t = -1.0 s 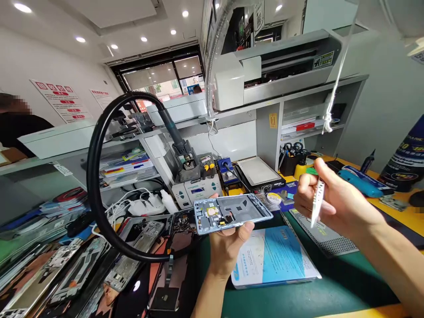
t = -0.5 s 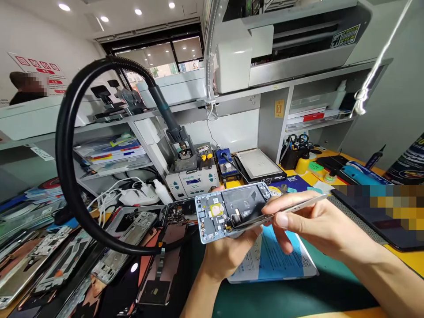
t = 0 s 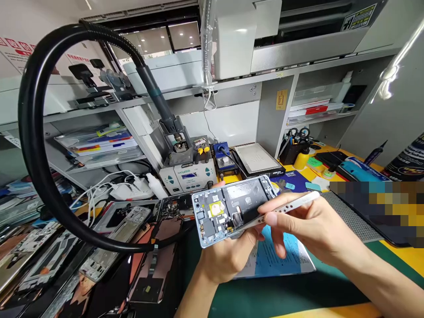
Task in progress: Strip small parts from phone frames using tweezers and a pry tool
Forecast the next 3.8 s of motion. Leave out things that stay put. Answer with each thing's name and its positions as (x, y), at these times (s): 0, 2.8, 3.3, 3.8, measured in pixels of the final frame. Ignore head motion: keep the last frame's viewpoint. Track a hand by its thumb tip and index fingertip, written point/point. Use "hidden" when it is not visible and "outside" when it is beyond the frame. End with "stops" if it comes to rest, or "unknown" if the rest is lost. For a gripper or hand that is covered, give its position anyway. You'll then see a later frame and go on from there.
metal tweezers: (275, 215) (301, 244) stops
right hand: (268, 219)/(264, 214) (286, 260)/(274, 253) (286, 259)/(275, 253) (285, 256)/(274, 254)

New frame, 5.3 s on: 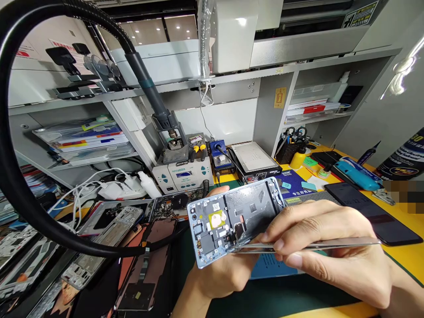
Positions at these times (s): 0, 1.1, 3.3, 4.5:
light blue phone frame: (237, 220) (238, 219) (231, 221) (244, 196)
metal tweezers: (305, 246) (300, 240) (286, 234) (297, 223)
left hand: (254, 248)/(276, 234) (257, 249)/(274, 239) (257, 242)/(286, 240) (238, 221)/(254, 194)
right hand: (286, 261)/(278, 265) (281, 257)/(276, 258) (280, 250)/(274, 240) (273, 233)/(267, 231)

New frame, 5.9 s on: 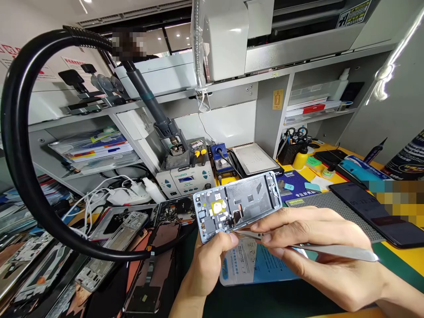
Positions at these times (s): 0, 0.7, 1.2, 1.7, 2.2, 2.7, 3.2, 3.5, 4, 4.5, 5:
metal tweezers: (306, 246) (302, 221) (303, 230) (301, 229) (299, 227) (297, 230) (290, 220) (288, 218) (283, 215) (307, 214) (307, 222)
left hand: (237, 234)/(251, 214) (237, 231)/(258, 218) (239, 234)/(264, 234) (240, 235)/(261, 228) (240, 236)/(260, 228) (240, 235)/(257, 223) (239, 233)/(255, 222) (237, 232)/(252, 222) (238, 231)/(250, 214) (240, 235)/(261, 215) (241, 233)/(260, 214)
right hand: (279, 248)/(265, 253) (275, 232)/(269, 224) (269, 237)/(263, 230) (269, 238)/(263, 234) (267, 237)/(257, 228) (266, 238)/(259, 232) (265, 233)/(258, 225) (262, 228)/(257, 221) (263, 227)/(258, 220) (280, 219)/(278, 217) (275, 228)/(271, 226)

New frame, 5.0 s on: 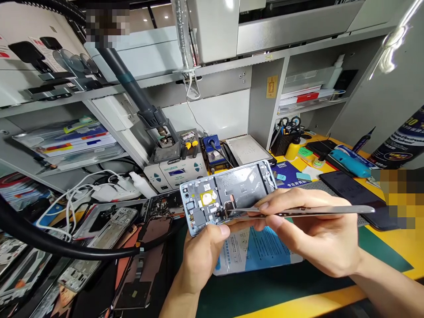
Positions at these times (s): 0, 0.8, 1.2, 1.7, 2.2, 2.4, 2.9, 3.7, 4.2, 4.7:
metal tweezers: (299, 211) (298, 211) (297, 211) (297, 211) (298, 212) (297, 214) (293, 211) (275, 205) (274, 203) (272, 201)
left hand: (231, 225)/(251, 205) (231, 225)/(249, 200) (230, 225)/(249, 204) (231, 226)/(249, 205) (230, 226)/(248, 206) (229, 227)/(247, 207) (228, 225)/(244, 202) (226, 224)/(244, 200) (226, 223)/(248, 208) (227, 224)/(246, 199)
right hand: (266, 219)/(262, 217) (263, 218)/(260, 215) (265, 219)/(260, 216) (264, 219)/(259, 216) (264, 219)/(259, 218) (265, 221)/(261, 221) (262, 219)/(258, 217) (255, 212)/(253, 209) (255, 209)/(253, 206) (256, 208)/(255, 206)

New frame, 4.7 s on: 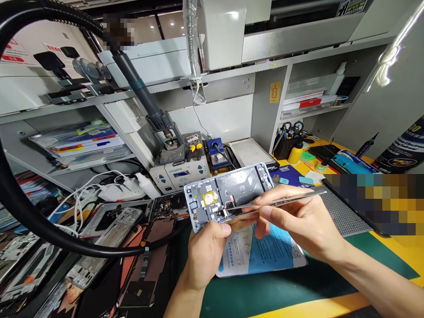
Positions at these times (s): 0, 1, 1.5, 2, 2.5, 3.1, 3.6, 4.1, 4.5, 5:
metal tweezers: (276, 203) (277, 203) (279, 206) (280, 205) (279, 205) (283, 209) (271, 203) (275, 200) (293, 217) (300, 222)
left hand: (232, 225)/(250, 201) (231, 225)/(252, 212) (231, 226)/(255, 215) (232, 227)/(253, 212) (232, 228)/(251, 208) (232, 230)/(250, 206) (230, 227)/(246, 203) (229, 224)/(248, 212) (229, 227)/(254, 211) (230, 230)/(250, 213)
right hand: (260, 210)/(259, 207) (264, 209)/(262, 208) (262, 211)/(261, 209) (264, 211)/(263, 211) (265, 211)/(263, 211) (262, 216)/(261, 216) (260, 208)/(255, 204) (263, 205)/(258, 201) (266, 222)/(260, 219) (264, 221)/(262, 227)

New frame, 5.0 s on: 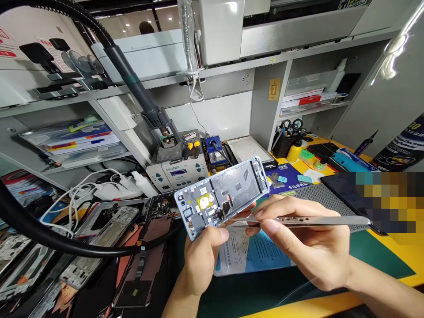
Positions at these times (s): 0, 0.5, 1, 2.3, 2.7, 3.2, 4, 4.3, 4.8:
metal tweezers: (298, 222) (296, 220) (295, 219) (301, 220) (300, 215) (293, 208) (292, 206) stops
left hand: (227, 230)/(247, 213) (229, 228)/(247, 209) (228, 229)/(244, 211) (229, 228)/(246, 209) (229, 223)/(248, 202) (228, 220)/(248, 209) (228, 219)/(249, 211) (229, 220)/(251, 210) (228, 219)/(250, 205)
right hand: (261, 221)/(259, 227) (263, 225)/(259, 230) (261, 222)/(257, 226) (265, 220)/(261, 223) (266, 216)/(261, 219) (262, 207)/(262, 212) (262, 204)/(261, 212) stops

